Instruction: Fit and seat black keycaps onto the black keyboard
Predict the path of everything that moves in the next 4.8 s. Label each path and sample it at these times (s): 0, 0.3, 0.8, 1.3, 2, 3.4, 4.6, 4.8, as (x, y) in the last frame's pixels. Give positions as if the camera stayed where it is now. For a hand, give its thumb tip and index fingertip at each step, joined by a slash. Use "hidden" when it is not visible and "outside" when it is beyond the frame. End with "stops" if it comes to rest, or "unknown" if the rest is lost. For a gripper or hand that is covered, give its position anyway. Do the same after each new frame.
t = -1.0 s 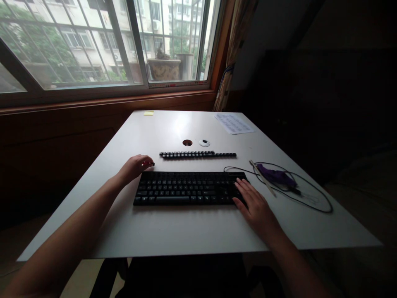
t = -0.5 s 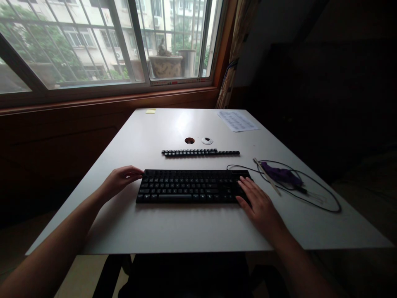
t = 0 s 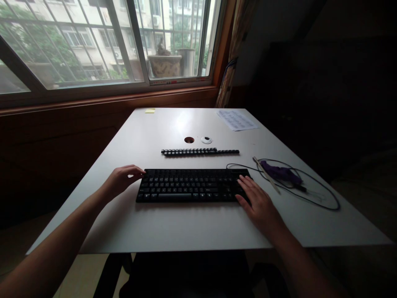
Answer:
left hand: (143, 177)/(146, 176) (143, 178)/(146, 177) (140, 179)/(146, 176) (139, 182)/(145, 174) (141, 184)/(145, 171) (145, 186)/(149, 171) (162, 156)/(167, 154) (161, 157)/(166, 156)
right hand: (238, 197)/(238, 180) (239, 197)/(237, 179) (239, 197)/(238, 180) (239, 197)/(238, 180) (237, 197)/(239, 179) (238, 196)/(242, 177) (202, 172)/(194, 167) (205, 174)/(197, 169)

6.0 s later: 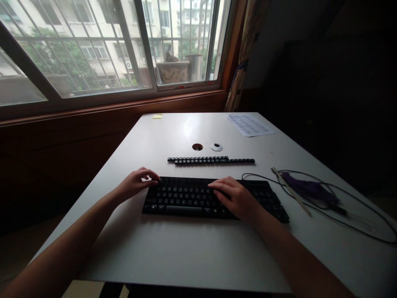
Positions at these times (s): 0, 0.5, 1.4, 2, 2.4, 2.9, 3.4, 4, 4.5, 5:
left hand: (158, 182)/(158, 181) (158, 184)/(158, 182) (157, 184)/(157, 182) (157, 182)/(158, 182) (159, 181)/(160, 175) (159, 182)/(162, 179) (159, 182)/(161, 185) (151, 174)/(154, 181) (155, 177)/(158, 176) (154, 177)/(156, 176)

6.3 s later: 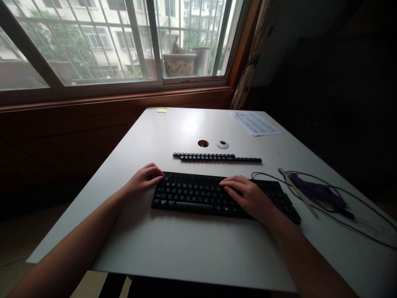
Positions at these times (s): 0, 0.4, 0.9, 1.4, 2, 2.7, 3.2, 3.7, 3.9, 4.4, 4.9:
black keycap: (182, 158) (182, 158) (182, 158) (182, 159) (181, 167) (169, 178) stops
right hand: (228, 189)/(221, 186) (217, 183)/(210, 181) (187, 162)/(182, 157) (186, 164)/(181, 160) (183, 168)/(180, 167) (172, 180)/(172, 180) (171, 180)/(170, 179) (172, 174)/(170, 175) (172, 177)/(170, 170) (173, 178)/(170, 168) (173, 175)/(170, 167)

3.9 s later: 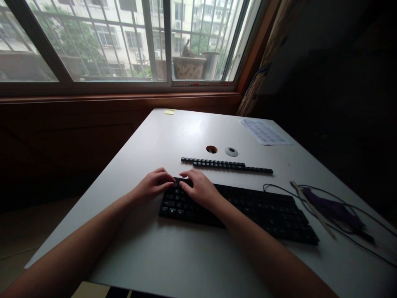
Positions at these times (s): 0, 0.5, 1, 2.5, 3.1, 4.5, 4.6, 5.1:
left hand: (173, 183)/(175, 182) (172, 179)/(174, 180) (171, 179)/(174, 180) (170, 176)/(172, 177) (164, 174)/(168, 174) (168, 179)/(172, 179) (167, 180)/(172, 180) (164, 181)/(170, 180)

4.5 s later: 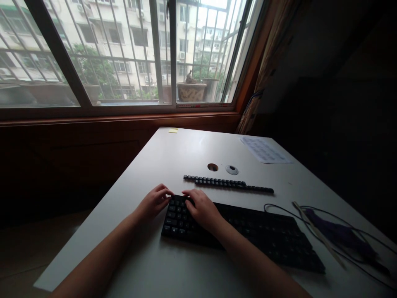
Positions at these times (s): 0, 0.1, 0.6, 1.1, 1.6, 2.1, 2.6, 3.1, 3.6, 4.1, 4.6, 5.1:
black keycap: (197, 181) (197, 181) (197, 181) (197, 181) (197, 181) (197, 181) (197, 181) (195, 182) (193, 184) (193, 186) (192, 190) (192, 196)
right hand: (188, 202)/(182, 195) (189, 202)/(182, 195) (189, 202)/(183, 196) (191, 199)/(186, 191) (189, 199)/(187, 190) (191, 199)/(189, 191) (197, 197)/(192, 189) (196, 197)/(193, 188) (196, 197)/(191, 188) (194, 197)/(189, 185) (196, 197)/(190, 185) (196, 196)/(188, 195)

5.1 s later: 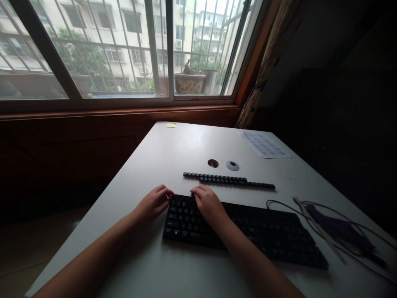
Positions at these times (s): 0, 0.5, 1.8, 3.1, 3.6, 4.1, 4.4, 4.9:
black keycap: (192, 193) (193, 195) (189, 202) stops
right hand: (197, 194)/(189, 193) (196, 194)/(192, 196) (193, 203)/(189, 200) stops

